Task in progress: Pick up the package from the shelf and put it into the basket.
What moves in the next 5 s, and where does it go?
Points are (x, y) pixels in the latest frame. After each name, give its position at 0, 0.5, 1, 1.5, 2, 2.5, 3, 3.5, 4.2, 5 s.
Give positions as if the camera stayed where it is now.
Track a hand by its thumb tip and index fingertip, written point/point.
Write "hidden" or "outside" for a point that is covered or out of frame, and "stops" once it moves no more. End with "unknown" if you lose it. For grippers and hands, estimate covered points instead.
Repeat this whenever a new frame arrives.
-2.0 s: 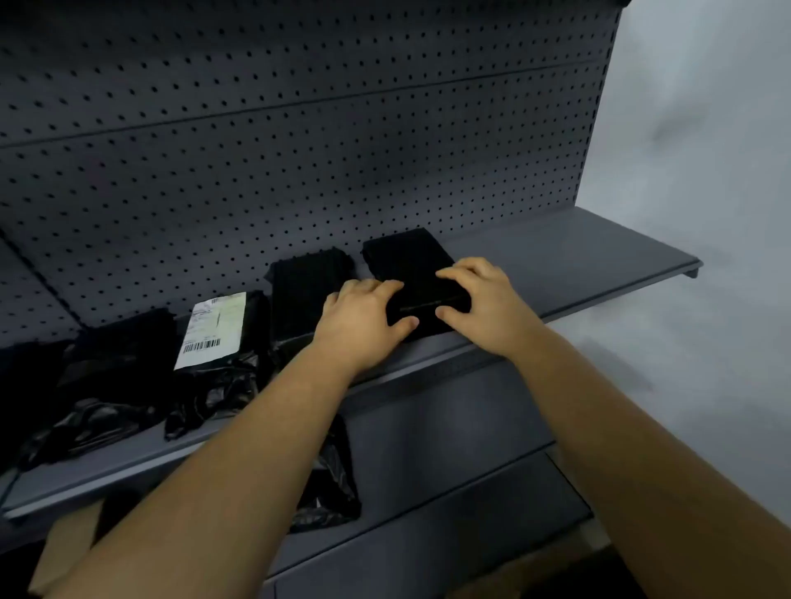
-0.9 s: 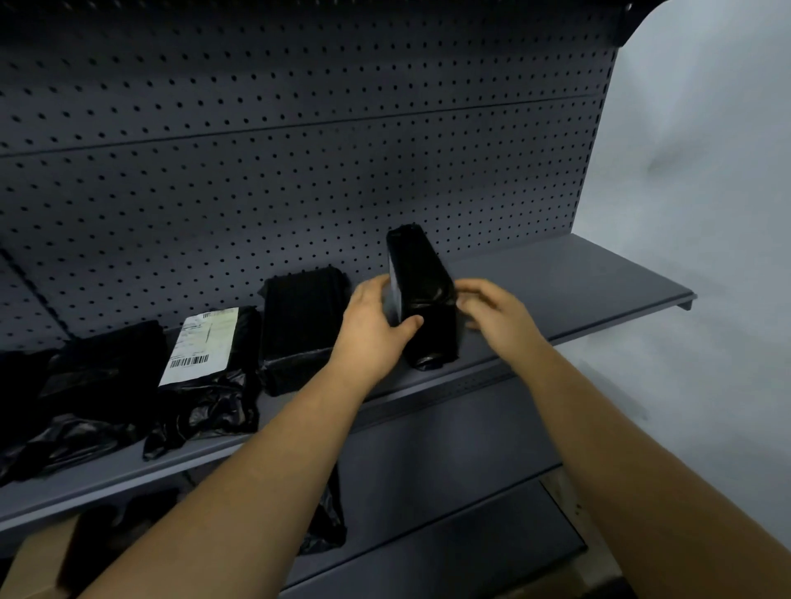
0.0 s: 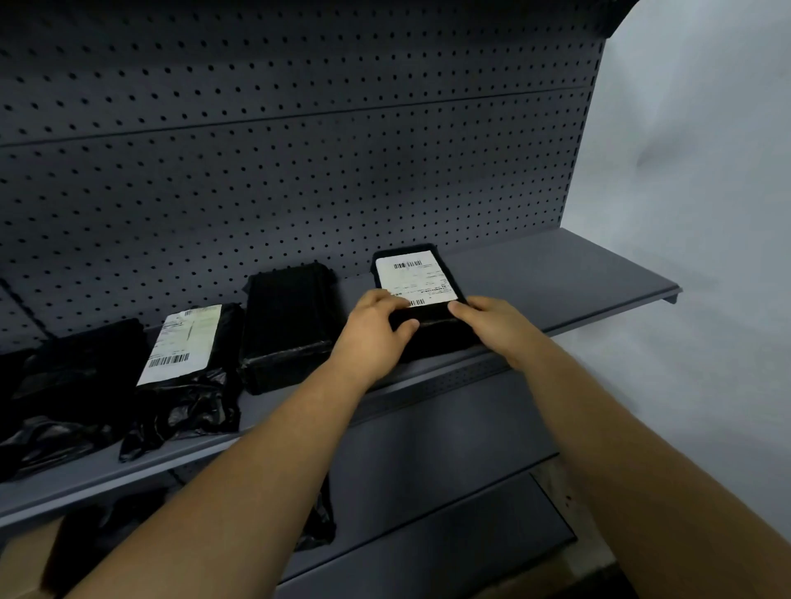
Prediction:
black package with white label: (418, 296) (422, 295) (413, 239) (372, 228) (339, 310) (318, 286) (253, 194) (288, 214) (300, 232) (411, 288)
left hand: (414, 319)/(404, 298) (413, 320)/(397, 299) (405, 321)/(379, 278) (354, 309)/(326, 243) (301, 294)/(309, 232) (280, 299)/(278, 260) (260, 256)/(242, 241) (289, 334)/(263, 262) (300, 320)/(268, 258) (408, 314)/(383, 290)
right hand: (449, 303)/(445, 304) (448, 314)/(443, 303) (443, 310)/(454, 274) (425, 292)/(436, 251) (419, 286)/(399, 252) (398, 218)/(402, 149) (308, 290)/(351, 235) (351, 303)/(379, 249) (368, 287)/(374, 255) (448, 306)/(444, 286)

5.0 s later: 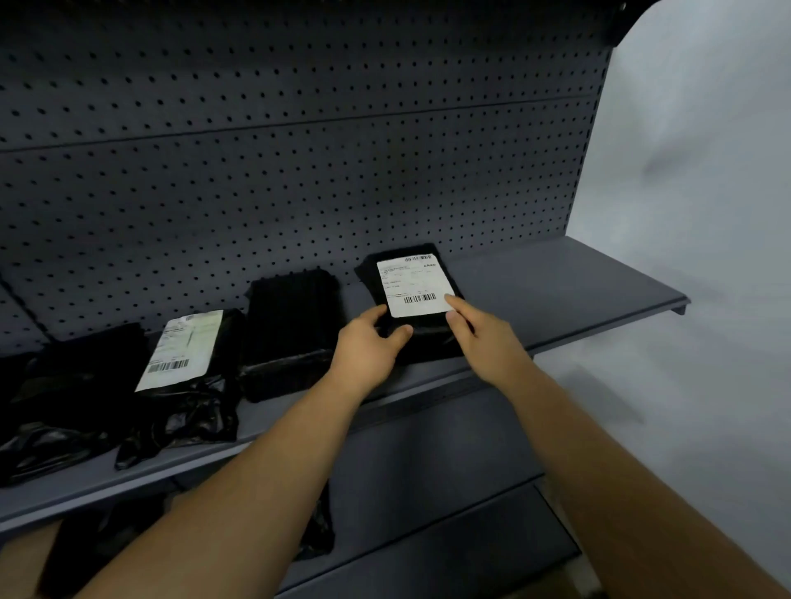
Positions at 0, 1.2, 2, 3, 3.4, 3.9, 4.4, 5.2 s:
black package with handwritten label: (290, 331) (290, 331) (271, 319) (258, 264) (218, 251) (171, 324) (184, 345) (83, 253)
left hand: (410, 323)/(385, 298) (272, 370)/(248, 333) (299, 357)/(287, 327) (270, 353)/(233, 295) (252, 355)/(204, 296) (165, 287)/(142, 209) (177, 333)/(178, 274) (81, 313)/(104, 294)
right hand: (450, 314)/(447, 294) (300, 342)/(307, 322) (291, 298)/(308, 284) (313, 337)/(324, 292) (296, 335)/(313, 281) (315, 320)/(289, 277) (304, 290)/(257, 242) (219, 309)/(244, 272)

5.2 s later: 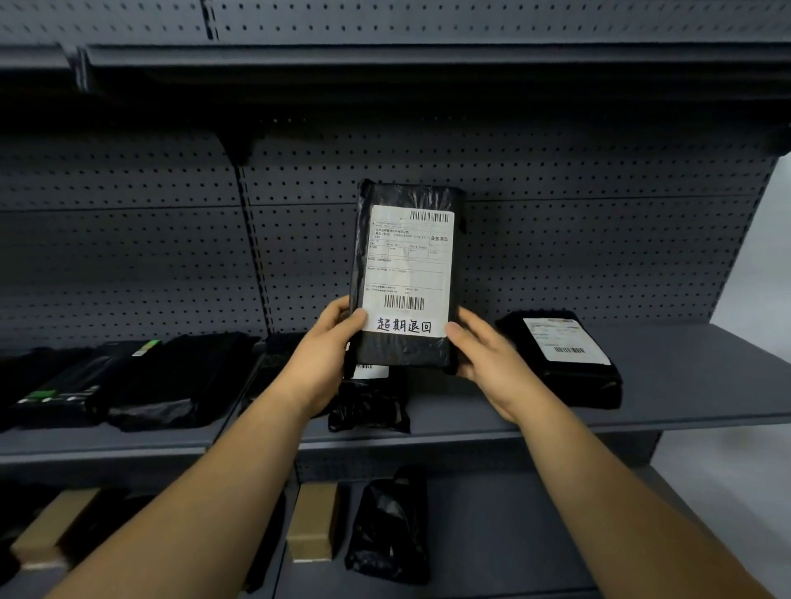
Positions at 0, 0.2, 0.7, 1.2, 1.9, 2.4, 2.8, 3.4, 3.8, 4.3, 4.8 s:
black package with handwritten label: (407, 274) (399, 276) (363, 277) (359, 324) hidden hidden hidden outside outside outside outside
left hand: (364, 311)/(370, 302) (356, 315)/(363, 303) (328, 354)/(319, 303) (296, 409)/(306, 353) outside outside outside outside outside outside outside
right hand: (444, 325)/(450, 303) (422, 357)/(430, 318) (381, 349)/(400, 317) (347, 434)/(371, 402) unknown

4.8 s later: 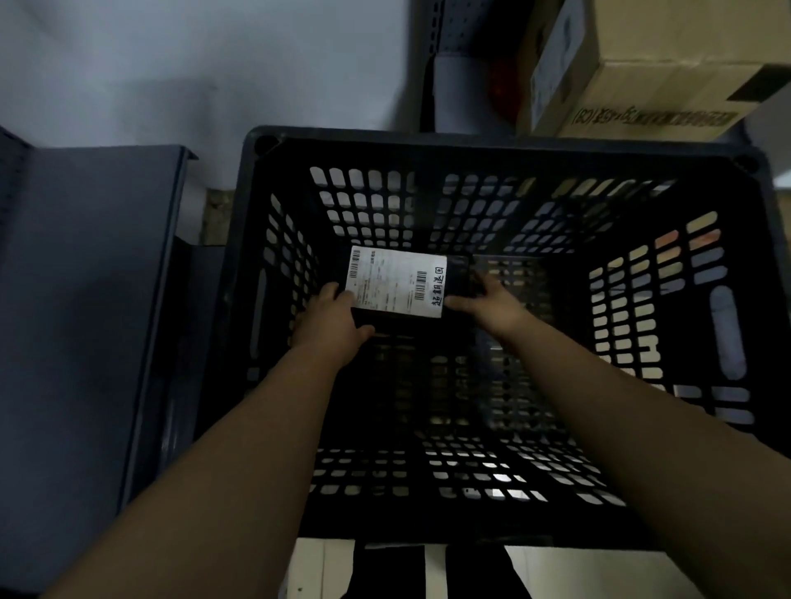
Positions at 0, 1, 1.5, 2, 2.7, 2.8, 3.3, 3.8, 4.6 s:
black package with handwritten label: (403, 288) (411, 311) (411, 311) hidden hidden hidden hidden hidden hidden
left hand: (371, 323)/(351, 289) (410, 320)/(396, 263) unknown
right hand: (439, 302)/(456, 274) (477, 317)/(469, 269) unknown

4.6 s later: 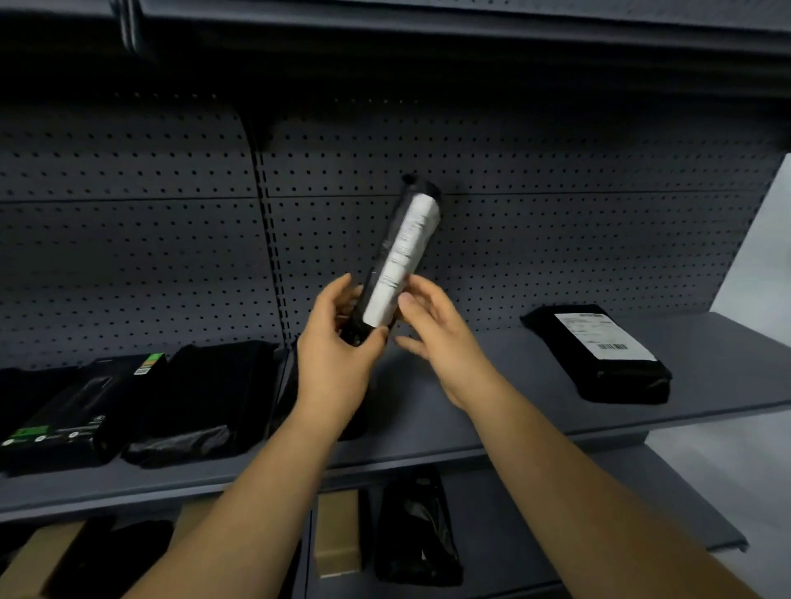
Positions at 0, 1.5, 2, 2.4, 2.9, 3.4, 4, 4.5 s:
small black package with greenish label: (395, 262) (424, 296) (430, 326) (445, 368) stops
crinkled black package with handwritten label: (287, 389) (287, 389) (287, 389) (287, 389) (287, 389) (317, 386) (295, 383) (317, 365)
left hand: (385, 327)/(354, 275) (390, 346)/(386, 312) (410, 350)/(399, 329) (429, 378)/(422, 367) (400, 348)/(389, 333) (318, 422)/(294, 380) (315, 408)/(296, 370) (327, 396)/(312, 348)
right hand: (401, 297)/(400, 275) (444, 306)/(434, 288) (449, 337)/(457, 302) (459, 365)/(468, 342) (456, 344)/(457, 329) (337, 388)/(345, 373) (353, 387)/(353, 377) (334, 362)/(332, 378)

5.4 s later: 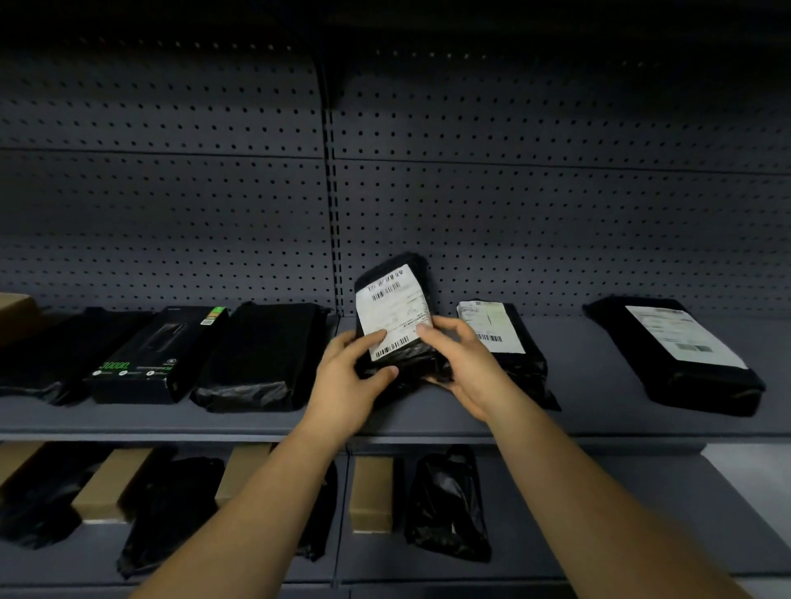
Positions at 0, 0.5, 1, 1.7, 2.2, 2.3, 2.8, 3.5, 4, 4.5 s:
crinkled black package with handwritten label: (398, 319) (382, 279) (376, 286) (404, 292) (379, 262) (381, 266) (371, 266) (467, 290) hidden hidden
left hand: (393, 372)/(381, 335) (352, 353)/(346, 309) (342, 338)/(330, 283) (357, 313)/(358, 287) (346, 304)/(345, 284) (346, 310)/(347, 288) (331, 302)/(332, 290) (393, 376)/(399, 311) outside unknown
right hand: (418, 330)/(422, 321) (397, 347)/(414, 304) (420, 332)/(419, 295) (453, 262)/(471, 214) (418, 324)/(424, 287) (419, 325)/(422, 290) (411, 319)/(413, 293) (460, 389)/(475, 358) unknown

